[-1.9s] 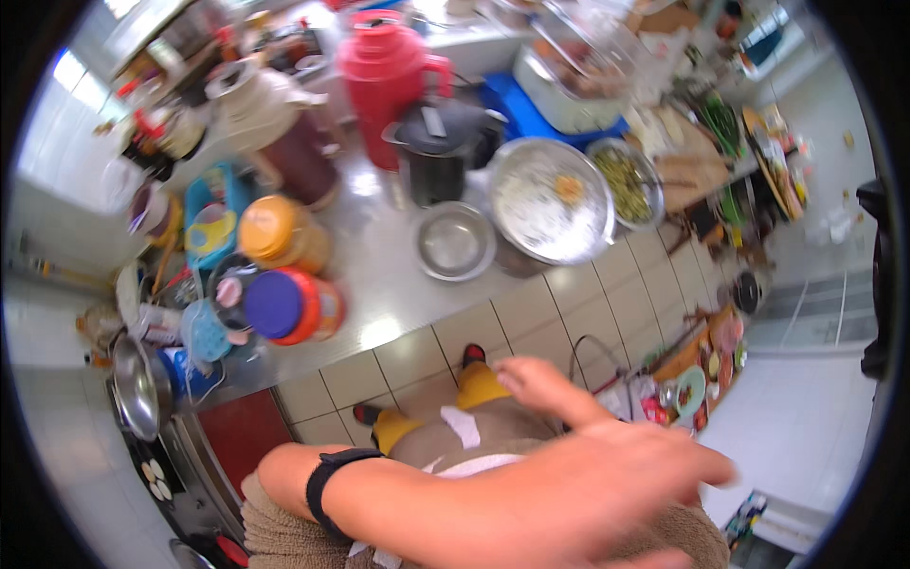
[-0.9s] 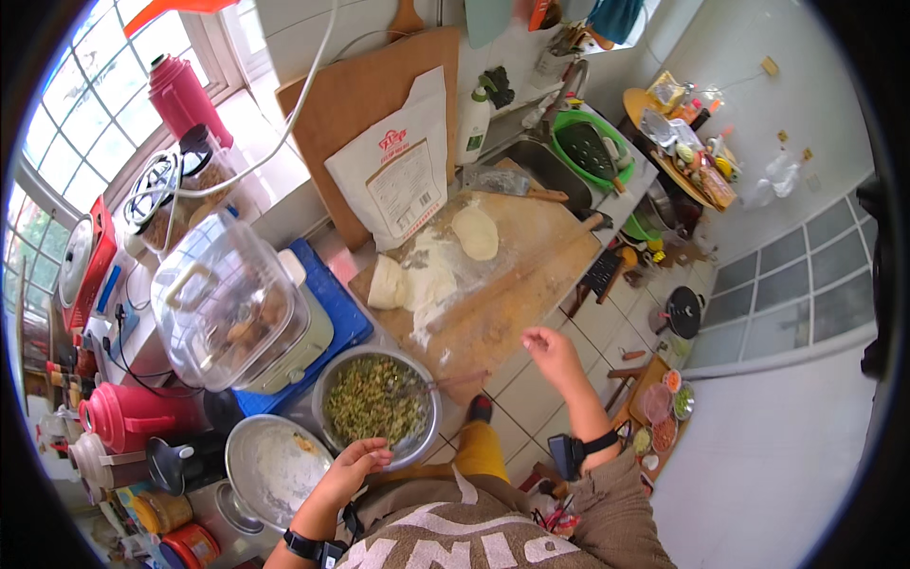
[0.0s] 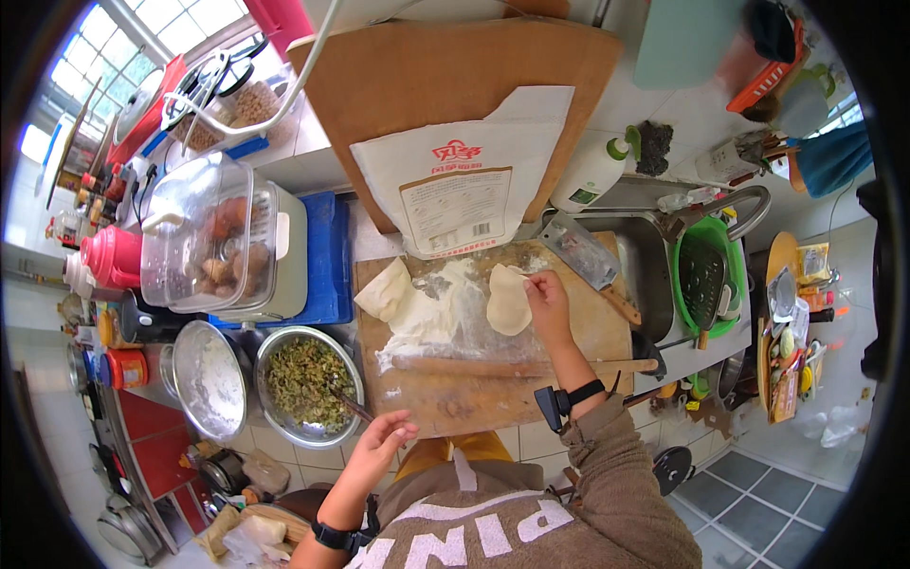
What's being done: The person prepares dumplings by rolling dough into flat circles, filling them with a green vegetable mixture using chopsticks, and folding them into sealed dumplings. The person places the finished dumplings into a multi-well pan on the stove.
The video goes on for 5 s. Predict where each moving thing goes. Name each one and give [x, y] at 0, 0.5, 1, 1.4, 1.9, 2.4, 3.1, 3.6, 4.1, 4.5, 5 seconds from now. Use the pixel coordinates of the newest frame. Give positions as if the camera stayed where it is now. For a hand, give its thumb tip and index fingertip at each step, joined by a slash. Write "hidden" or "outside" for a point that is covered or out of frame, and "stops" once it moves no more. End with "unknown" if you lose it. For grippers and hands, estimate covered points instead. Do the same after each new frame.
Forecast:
round dough wrapper: [508, 299] [479, 375] [453, 394] [285, 469] [314, 445] [316, 444] [309, 397] [307, 440] [305, 436] [306, 402] [294, 419]
pair of brown chopsticks: [355, 407] [355, 407] [355, 407] [355, 407] [360, 393] [348, 379] [314, 426] [359, 396] [348, 390] [315, 432] [365, 413]
left hand: [403, 429]/[408, 415] [452, 361]/[481, 353] [432, 394]/[447, 375] [251, 471]/[268, 434] [299, 444]/[313, 429] [305, 445]/[317, 431] [285, 390]/[304, 374] [283, 429]/[296, 422] [280, 425]/[299, 412] [282, 391]/[301, 376] [268, 410]/[283, 398]
right hand: [526, 281]/[531, 280] [515, 351]/[516, 348] [499, 384]/[495, 377] [408, 419]/[394, 385] [381, 398]/[385, 395] [361, 371]/[360, 375] [328, 427]/[327, 419] [370, 386]/[371, 390] [364, 381]/[360, 385] [326, 432]/[329, 424] [377, 405]/[379, 406]

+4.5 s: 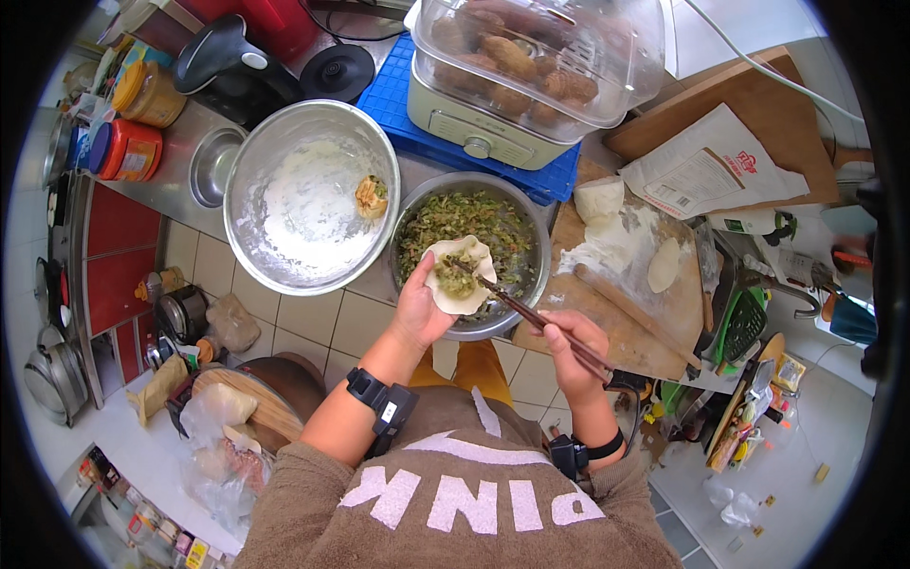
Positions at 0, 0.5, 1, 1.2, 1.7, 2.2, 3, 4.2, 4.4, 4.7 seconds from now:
round dough wrapper: [459, 275] [422, 290] [419, 298] [451, 279] [453, 277] [449, 294] [487, 332] [486, 333] [489, 329] [501, 329]
pair of brown chopsticks: [545, 326] [548, 313] [539, 299] [544, 312] [555, 306] stops
left hand: [432, 249]/[467, 239] [391, 267]/[424, 258] [388, 277]/[422, 265] [419, 254]/[454, 243] [421, 251]/[458, 241] [412, 263]/[453, 254] [464, 284]/[507, 287] [473, 295]/[508, 302] [476, 297]/[512, 303] [488, 308]/[521, 310]
right hand: [548, 329]/[544, 318] [560, 309]/[552, 309] [555, 295]/[544, 296] [566, 309]/[553, 310] [592, 313]/[578, 310] [538, 303]/[537, 316] [523, 350]/[527, 345] [512, 369]/[522, 358] [505, 369]/[514, 355] [523, 348]/[533, 323]

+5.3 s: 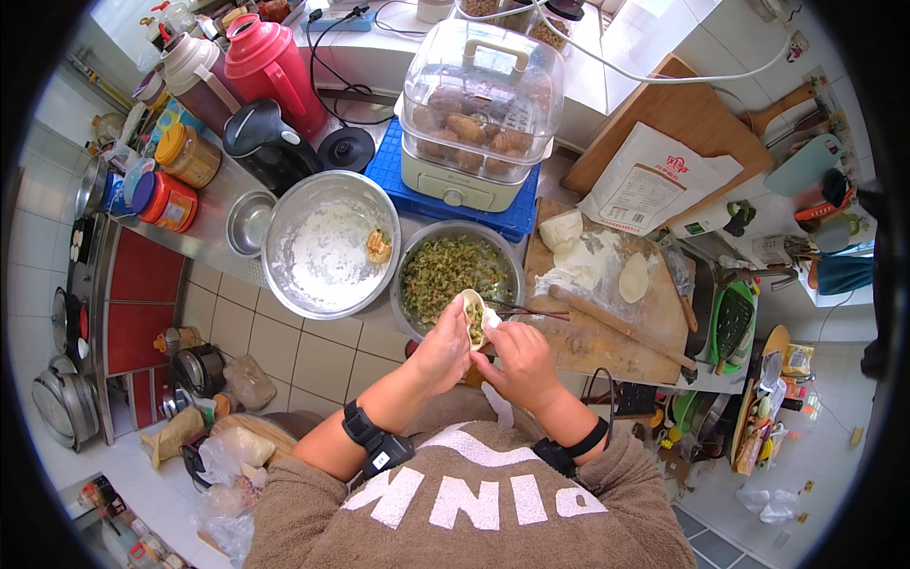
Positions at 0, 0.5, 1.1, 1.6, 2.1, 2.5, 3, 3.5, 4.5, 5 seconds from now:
round dough wrapper: [476, 320] [487, 318] [500, 317] [506, 315] [505, 320] [511, 315] [506, 325] [503, 328] [536, 329] [488, 348]
left hand: [459, 296]/[494, 300] [466, 309]/[500, 305] [492, 319]/[504, 286] [505, 322]/[515, 290] [484, 317]/[514, 288] [500, 310]/[517, 292] [498, 309]/[521, 300] [503, 314]/[517, 307] [530, 318]/[535, 309] [491, 347]/[492, 331]
right hand: [481, 352]/[489, 329] [505, 336]/[513, 332] [518, 333]/[523, 324] [515, 334]/[525, 325] [520, 330]/[520, 322] [513, 333]/[522, 324] [517, 333]/[522, 319] [514, 331]/[520, 323] [543, 332]/[551, 323] [499, 352]/[505, 345]

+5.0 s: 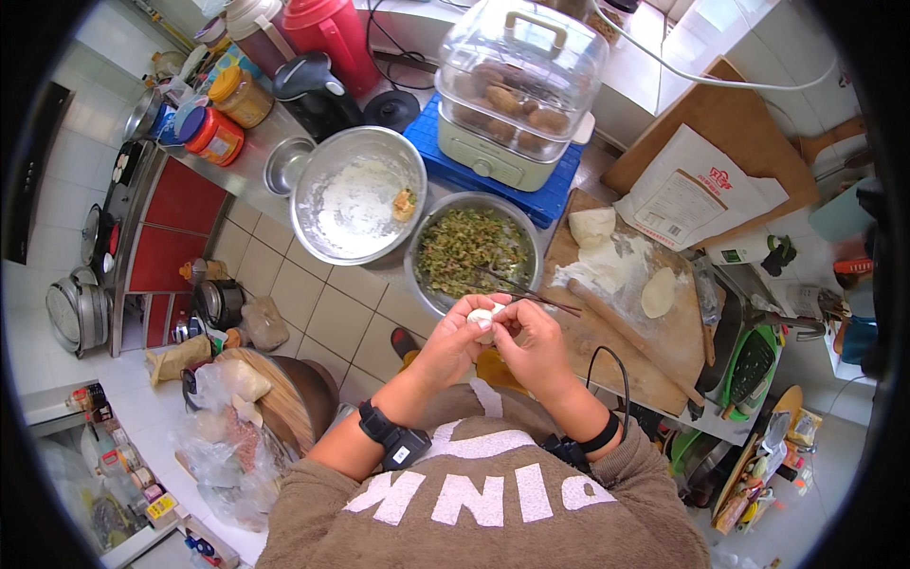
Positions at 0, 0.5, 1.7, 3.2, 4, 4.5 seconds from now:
round dough wrapper: [483, 320] [248, 317] [126, 224] [124, 150] stops
left hand: [487, 319]/[492, 305] [258, 310]/[258, 303] [136, 223]/[126, 218] [135, 230]/[142, 228] [132, 236]/[140, 234] [135, 237]/[141, 234]
right hand: [494, 327]/[501, 321] [305, 306]/[301, 296] [132, 210]/[131, 218] [126, 155]/[128, 147] stops

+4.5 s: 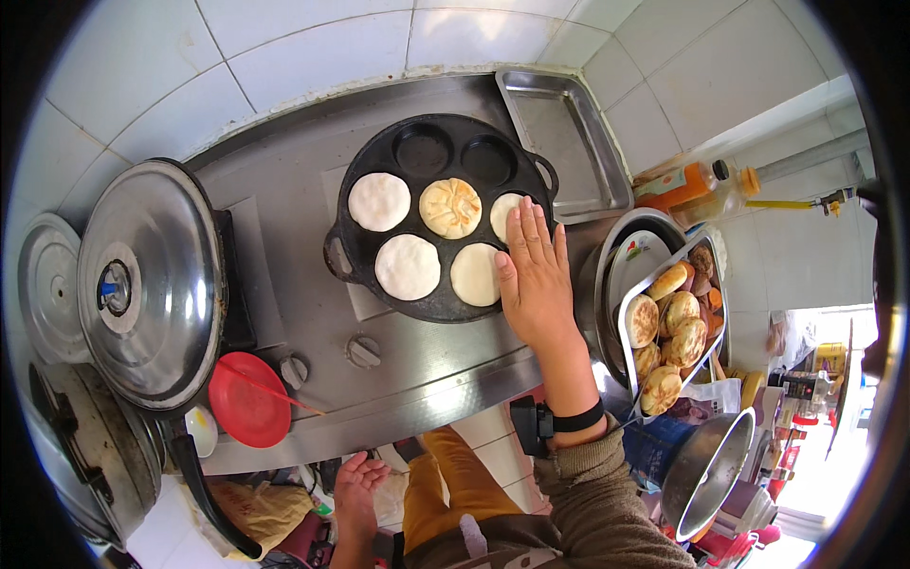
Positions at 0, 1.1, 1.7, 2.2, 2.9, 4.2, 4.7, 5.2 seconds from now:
round dough wrapper: [515, 218] [553, 247] hidden hidden hidden hidden hidden hidden
left hand: [354, 472]/[363, 455] [445, 515]/[453, 501] outside outside outside outside outside outside
right hand: [500, 255]/[518, 209] [511, 545]/[507, 525] outside outside outside outside outside outside

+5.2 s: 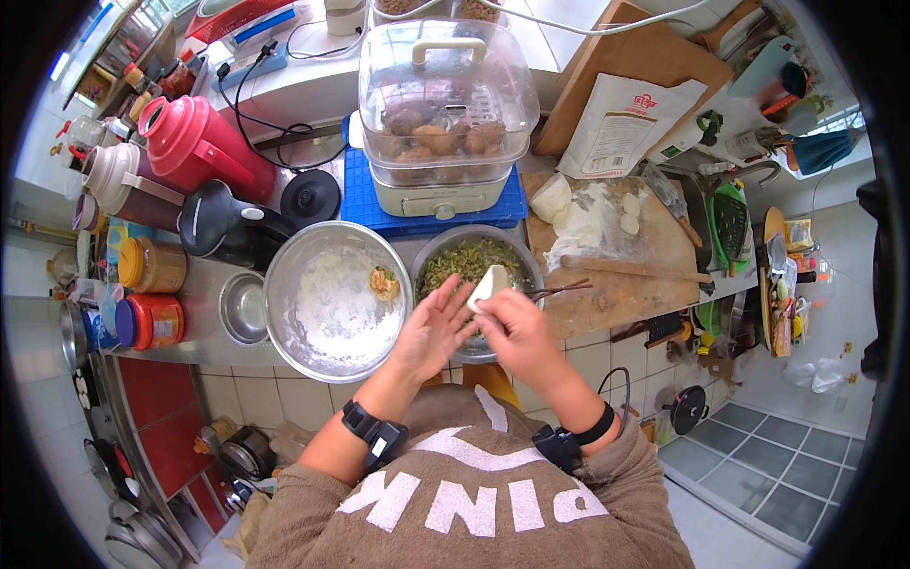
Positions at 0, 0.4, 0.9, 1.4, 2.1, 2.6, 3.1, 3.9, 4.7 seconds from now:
round dough wrapper: [488, 289] [477, 312] [497, 306] [480, 301] [456, 303] [483, 294] [425, 308] [438, 352] [436, 353]
pair of brown chopsticks: [549, 292] [549, 292] [549, 292] [549, 292] [549, 292] [549, 292] [549, 292] [546, 323] [522, 314]
left hand: [435, 289]/[458, 276] [418, 277]/[479, 266] [455, 284]/[489, 276] [460, 300]/[484, 287] [426, 306]/[451, 291] [447, 295]/[471, 281] [391, 337]/[419, 297] [418, 351]/[441, 339] [420, 348]/[438, 341]
right hand: [480, 325]/[482, 310] [524, 359]/[520, 351] [523, 305]/[515, 302] [531, 336]/[529, 336] [523, 310]/[521, 317] [526, 282]/[516, 286] [570, 294]/[565, 296] [559, 322]/[555, 326] [530, 307]/[518, 313]

